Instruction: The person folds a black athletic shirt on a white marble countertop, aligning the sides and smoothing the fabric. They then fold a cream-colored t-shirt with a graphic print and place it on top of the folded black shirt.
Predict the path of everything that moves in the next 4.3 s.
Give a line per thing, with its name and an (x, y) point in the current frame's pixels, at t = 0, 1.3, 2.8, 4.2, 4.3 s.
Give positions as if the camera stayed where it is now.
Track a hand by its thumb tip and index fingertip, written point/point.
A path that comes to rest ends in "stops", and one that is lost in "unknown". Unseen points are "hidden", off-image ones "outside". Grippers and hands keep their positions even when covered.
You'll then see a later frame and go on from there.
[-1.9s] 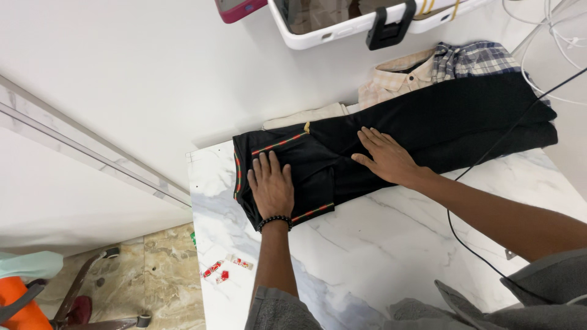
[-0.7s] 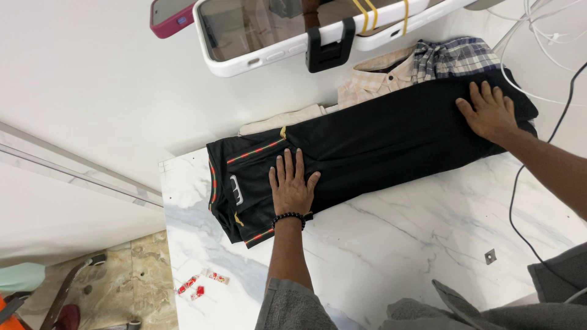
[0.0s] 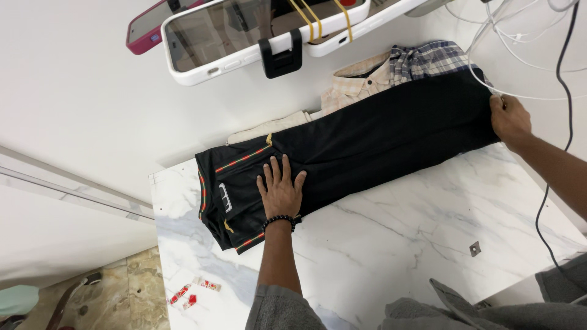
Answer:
black athletic shirt: (353, 147) (349, 150) (318, 165) stops
left hand: (304, 172)/(284, 156) (329, 192)/(315, 173) (331, 200)/(318, 177) stops
right hand: (493, 97)/(500, 97) (469, 97)/(474, 94) (420, 145)/(421, 115) (400, 132)/(404, 107) (401, 132)/(405, 107)

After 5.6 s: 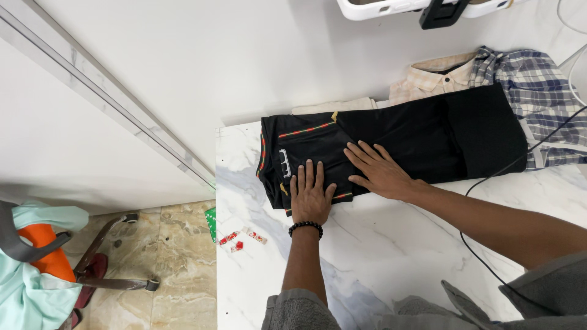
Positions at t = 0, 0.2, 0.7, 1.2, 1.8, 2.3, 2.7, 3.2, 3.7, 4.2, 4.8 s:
black athletic shirt: (394, 142) (394, 142) (394, 142) (391, 148) (383, 144) (384, 145) (378, 149) (359, 152) (347, 150) (339, 157) (330, 157)
left hand: (334, 184)/(319, 163) (334, 185)/(319, 166) (289, 208)/(284, 197) (284, 180)/(258, 186) (369, 158)/(364, 146) (380, 152)/(375, 140) (446, 128)/(425, 126) (428, 126)/(418, 127) (314, 122)/(314, 130) (307, 134)/(303, 121) (280, 151)/(278, 151)
right hand: (350, 180)/(348, 151) (350, 180)/(349, 151) (364, 193)/(358, 176) (349, 204)/(341, 188) (497, 127)/(506, 130) (484, 127)/(497, 128) (448, 120)/(463, 118) (426, 140)/(417, 121) (420, 148)/(413, 136) (406, 164)/(403, 153) (390, 164)/(389, 155)

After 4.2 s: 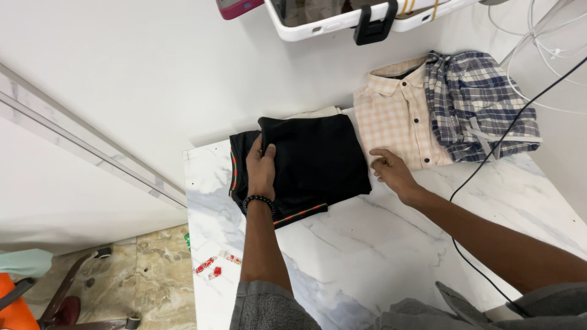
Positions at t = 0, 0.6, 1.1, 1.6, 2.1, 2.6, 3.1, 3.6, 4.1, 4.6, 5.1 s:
black athletic shirt: (305, 167) (298, 167) (297, 168) (294, 165) (294, 165) (294, 165) (294, 167) (295, 168) (234, 200) (264, 196) (347, 183)
left hand: (272, 147)/(267, 134) (247, 166)/(247, 165) (247, 186)/(234, 181) (305, 161)/(292, 142) (279, 163)/(258, 151) (243, 184)/(225, 180) (295, 177)/(276, 169) (288, 172)/(264, 170) (220, 172)/(238, 161) (232, 169)/(251, 146) (324, 162)/(342, 148)
right hand: (374, 165)/(370, 155) (358, 167)/(357, 158) (359, 170)/(356, 159) (309, 166)/(306, 142) (319, 157)/(319, 136) (359, 154)/(363, 147) (332, 160)/(339, 162) (326, 158)/(329, 154) (267, 234)/(235, 227) (316, 179)/(307, 187) (388, 154)/(372, 162)

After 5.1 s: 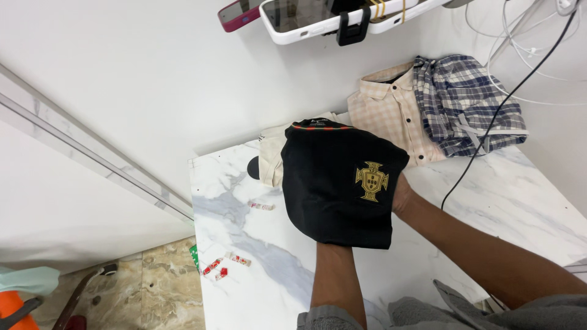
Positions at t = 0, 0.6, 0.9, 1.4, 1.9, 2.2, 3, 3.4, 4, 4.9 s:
black athletic shirt: (341, 183) (404, 160) (421, 157) (450, 74) (440, 84) (446, 82) (450, 94) (447, 100) stops
left hand: (318, 164)/(335, 150) (344, 169)/(358, 162) (362, 169)/(375, 167) (404, 113)/(402, 110) (411, 130)/(406, 130) (414, 137)/(412, 134) (417, 152)/(416, 148) (397, 151)/(390, 149) (391, 160)/(385, 156) (382, 189)/(381, 185)
right hand: (379, 154)/(364, 162) (457, 126)/(432, 128) (464, 128)/(445, 130) (488, 56)/(465, 67) (464, 95)/(465, 104) (476, 91)/(473, 101) (480, 111)/(485, 116) (428, 96)/(440, 70) (424, 89)/(442, 68) (442, 120)/(456, 103)

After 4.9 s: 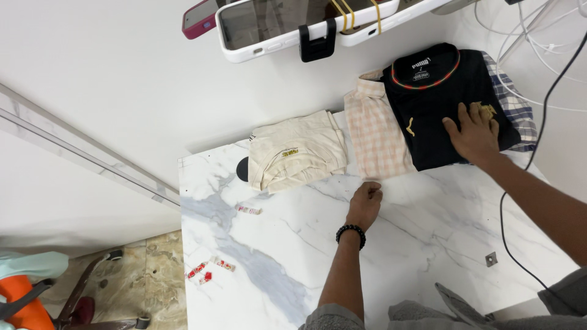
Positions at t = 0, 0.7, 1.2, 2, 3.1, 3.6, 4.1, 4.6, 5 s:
cream graphic t-shirt: (296, 150) (296, 150) (296, 150) (296, 150) (307, 162) (334, 133) (343, 146) (377, 146) (383, 167)
left hand: (378, 192)/(378, 188) (378, 193)/(378, 189) (365, 198)/(368, 193) (337, 157)/(336, 153) (268, 137)/(270, 144) (226, 146)/(215, 146) (316, 195)/(291, 177) (284, 184)/(284, 183) (321, 208)/(306, 199)
right hand: (445, 121)/(461, 102) (388, 163)/(391, 137) (373, 177)/(388, 151) (367, 184)/(375, 159) (330, 158)/(320, 160) (430, 80)/(417, 83) (413, 137)/(425, 136) (461, 96)/(464, 95) (460, 131)/(478, 115)

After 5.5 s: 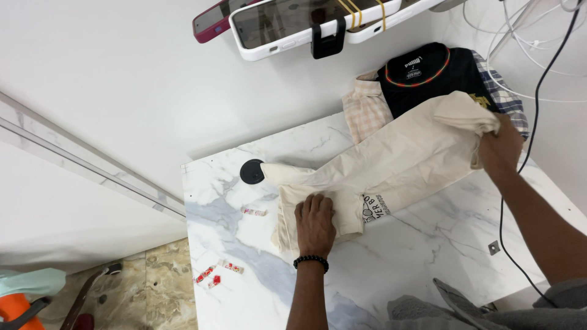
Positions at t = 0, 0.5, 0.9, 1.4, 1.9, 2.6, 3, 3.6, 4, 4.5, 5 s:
cream graphic t-shirt: (390, 170) (406, 174) (402, 178) (397, 170) (386, 172) (378, 149) (374, 154) (373, 174) (378, 179) (369, 177) (379, 182)
left hand: (329, 209)/(329, 205) (323, 176)/(306, 166) (311, 179)/(307, 155) (279, 178)/(281, 167) (253, 191)/(230, 179) (316, 174)/(293, 155) (333, 188)/(327, 180) (389, 266)/(375, 270) (368, 216)/(360, 202) (370, 220)/(363, 200) (415, 259)/(406, 240)
right hand: (491, 126)/(491, 121) (512, 116)/(536, 100) (434, 167)/(432, 147) (514, 132)/(511, 121) (513, 105)/(500, 109) (440, 128)/(439, 114) (503, 143)/(501, 125) (521, 170)/(519, 165) (546, 177)/(545, 183) (559, 207)/(557, 213) (531, 198)/(538, 204)

